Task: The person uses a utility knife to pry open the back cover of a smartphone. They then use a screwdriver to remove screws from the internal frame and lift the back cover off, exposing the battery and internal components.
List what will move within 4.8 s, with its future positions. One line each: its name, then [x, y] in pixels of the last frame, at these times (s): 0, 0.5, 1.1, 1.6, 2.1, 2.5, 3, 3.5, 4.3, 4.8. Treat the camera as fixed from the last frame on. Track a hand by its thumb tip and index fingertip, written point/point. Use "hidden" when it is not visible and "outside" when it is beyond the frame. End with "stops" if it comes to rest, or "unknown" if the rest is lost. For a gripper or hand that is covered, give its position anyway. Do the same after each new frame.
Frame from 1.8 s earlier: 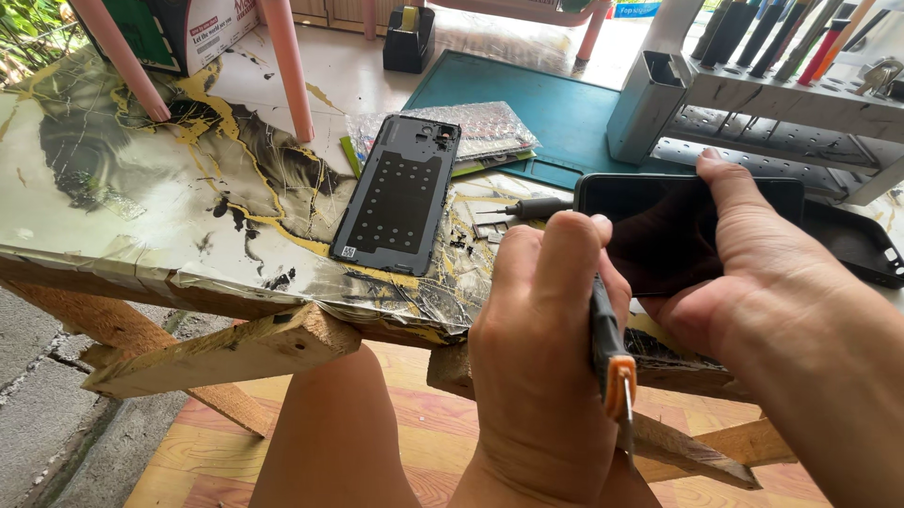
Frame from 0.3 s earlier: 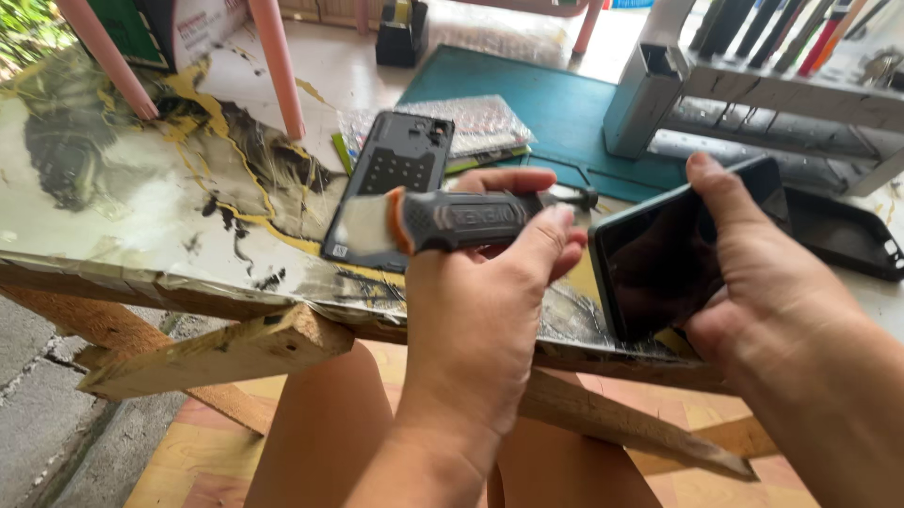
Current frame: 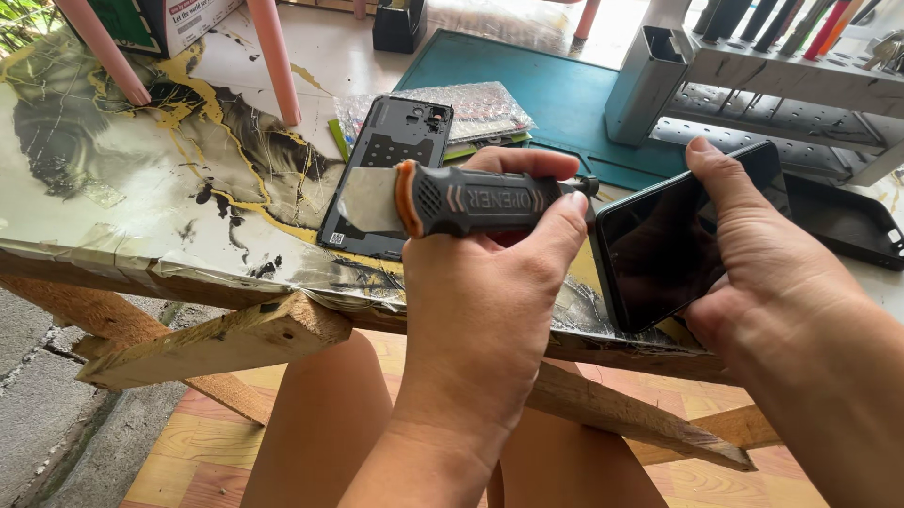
black smartphone: [684, 240] [690, 244] [681, 250] [679, 252] [670, 256] [675, 261] [697, 188] [663, 264] [662, 266] [673, 264]
black and orange opener knife: [473, 200] [504, 176] [527, 154] [557, 255] [525, 125] [576, 139] [695, 256] [564, 125] [542, 177] [603, 225]
left hand: [580, 201]/[573, 182] [585, 192]/[582, 187] [556, 234]/[583, 215] [602, 237]/[599, 210] [623, 156]/[620, 150] [653, 166]/[643, 164] [690, 221]/[689, 170] [648, 145]/[644, 150] [628, 185]/[622, 183] [658, 189]/[658, 178]
right hand: [698, 136]/[674, 181] [691, 150]/[671, 205] [678, 167]/[677, 224] [684, 169]/[671, 227] [716, 164]/[670, 230] [710, 163]/[662, 210] [679, 180]/[661, 221] [691, 163]/[661, 215] [693, 163]/[644, 209] [683, 161]/[644, 212]

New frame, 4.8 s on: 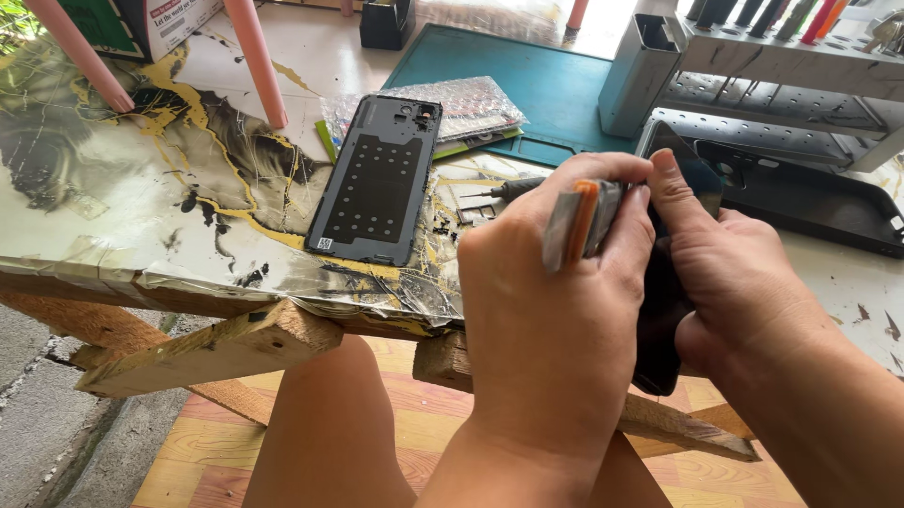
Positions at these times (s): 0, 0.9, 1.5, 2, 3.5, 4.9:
black smartphone: [667, 257] [666, 259] [663, 264] [648, 270] [674, 276] [683, 293]
black and orange opener knife: [586, 222] [606, 135] [627, 91] [611, 64] [457, 128] [562, 275]
left hand: [642, 183]/[642, 171] [642, 132]/[635, 112] [644, 96]/[642, 92] [643, 68]/[636, 43] [542, 147]/[546, 145] [592, 232]/[571, 179]
right hand: [674, 151]/[637, 204] [657, 152]/[667, 202] [644, 165]/[634, 196] [627, 172]/[641, 202] [615, 241]/[614, 175] [609, 269]/[583, 197]

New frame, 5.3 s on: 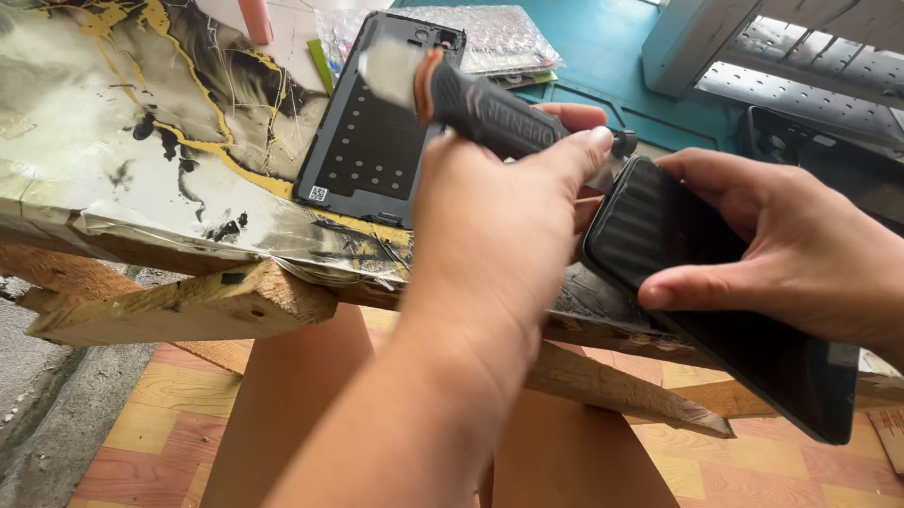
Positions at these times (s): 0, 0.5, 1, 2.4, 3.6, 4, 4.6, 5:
black smartphone: [718, 294] [717, 295] [711, 295] [691, 285] [766, 270] [751, 258] [707, 157] [834, 169]
black and orange opener knife: [487, 113] [461, 43] [502, 105] [601, 107] [663, 129] [601, 121] [613, 70] [712, 200]
left hand: [606, 116]/[608, 114] [566, 59]/[566, 96] [607, 114]/[604, 108] [622, 117]/[614, 107] [682, 159]/[682, 121] [676, 153]/[682, 156] [664, 113]/[687, 57] [690, 176]/[720, 123]
right hand: [649, 295]/[625, 193] [654, 292]/[630, 197] [647, 301]/[623, 193] [649, 326]/[615, 209] [713, 126]/[675, 139] [704, 119]/[676, 141] [823, 113]/[758, 169] [808, 129]/[752, 179]

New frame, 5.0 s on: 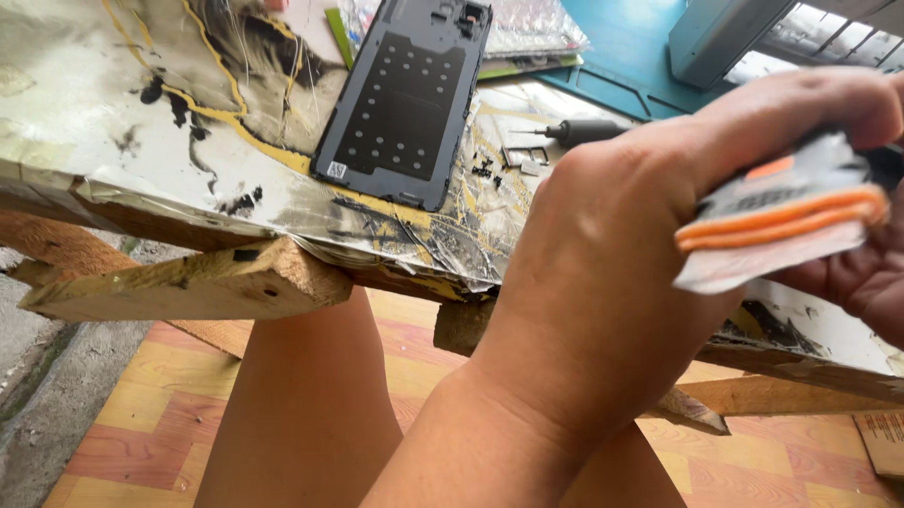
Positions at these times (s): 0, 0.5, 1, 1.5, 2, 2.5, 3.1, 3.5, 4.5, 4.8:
black smartphone: [883, 176] [798, 190] [779, 214] [690, 251] [699, 246] [695, 243] [863, 206] [809, 247] [766, 257] [761, 259]
black and orange opener knife: [777, 205] [633, 156] outside outside outside outside [715, 164] [711, 219] [544, 65] [485, 67]
left hand: [754, 178]/[794, 121] [788, 181]/[817, 146] outside/[767, 56] [887, 33]/[861, 50] [894, 48]/[836, 59] [848, 24]/[793, 51] [893, 297]/[752, 270] [810, 379]/[637, 242] [535, 70]/[496, 52] [584, 118]/[593, 128]
right hand: [844, 133]/[776, 183] [812, 121]/[823, 121] [839, 141]/[845, 126] [733, 188]/[810, 131] [718, 193]/[808, 116] [755, 181]/[812, 122] outside/[824, 141] outside/[821, 126] outside/[846, 141] outside/[834, 137]

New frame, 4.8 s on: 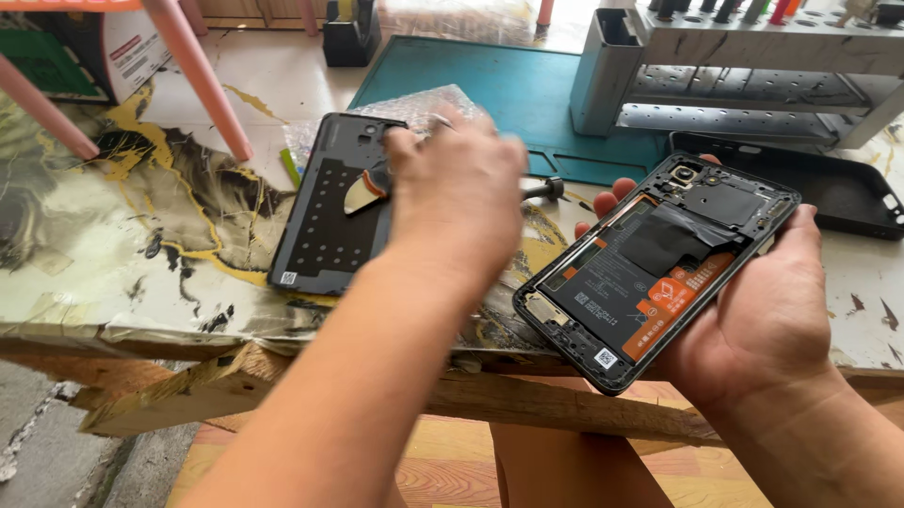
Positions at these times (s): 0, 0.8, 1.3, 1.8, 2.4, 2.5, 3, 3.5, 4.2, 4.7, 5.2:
black smartphone: [660, 271] [657, 271] [657, 268] [658, 266] [659, 269] [660, 264] [646, 280] [645, 285] stops
dark gray precision screwdriver: [537, 190] [579, 132] [580, 132] [572, 133] [556, 159] [557, 161] [560, 173] [564, 184] [565, 181] [565, 179] hidden
left hand: [491, 186]/[503, 190] [583, 154]/[590, 55] [585, 172]/[594, 66] [597, 151]/[578, 69] [583, 156]/[535, 111] [593, 162]/[532, 110] [604, 168]/[545, 117] [588, 172]/[561, 110] [621, 160]/[564, 104] [612, 187]/[556, 123] [616, 184]/[563, 119]
right hand: [808, 196]/[678, 164] [818, 202]/[687, 159] [818, 191]/[665, 150] [815, 194]/[676, 156] [822, 193]/[675, 161] [820, 187]/[679, 151] [827, 181]/[685, 157] [828, 188]/[677, 156] [822, 192]/[674, 162] [829, 190]/[661, 171] [830, 189]/[665, 169]

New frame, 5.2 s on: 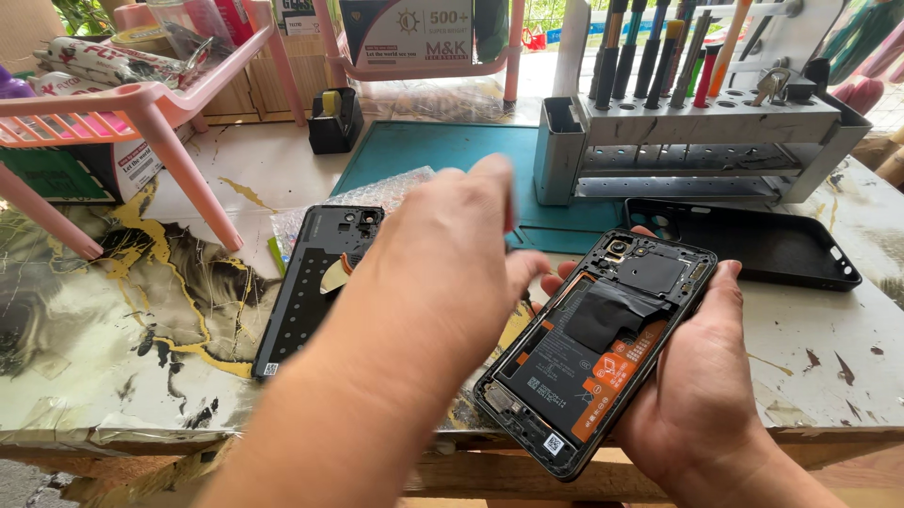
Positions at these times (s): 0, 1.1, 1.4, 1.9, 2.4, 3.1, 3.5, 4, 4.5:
dark gray precision screwdriver: hidden [503, 267] [517, 284] [511, 288] [505, 292] [553, 218] [560, 210] [585, 223] [641, 229]
left hand: [549, 267]/[496, 214] [439, 307]/[425, 284] [444, 308]/[421, 292] [459, 301]/[417, 297] [483, 294]/[425, 301] [543, 311]/[519, 284] [529, 304]/[519, 268] [541, 313]/[528, 270] [555, 323]/[548, 267]
right hand: [742, 257]/[602, 242] [743, 258]/[608, 239] [740, 258]/[604, 241] [742, 247]/[599, 245] [741, 263]/[607, 245] [737, 258]/[592, 244] [737, 256]/[594, 242] [733, 257]/[611, 233] [736, 255]/[624, 230]

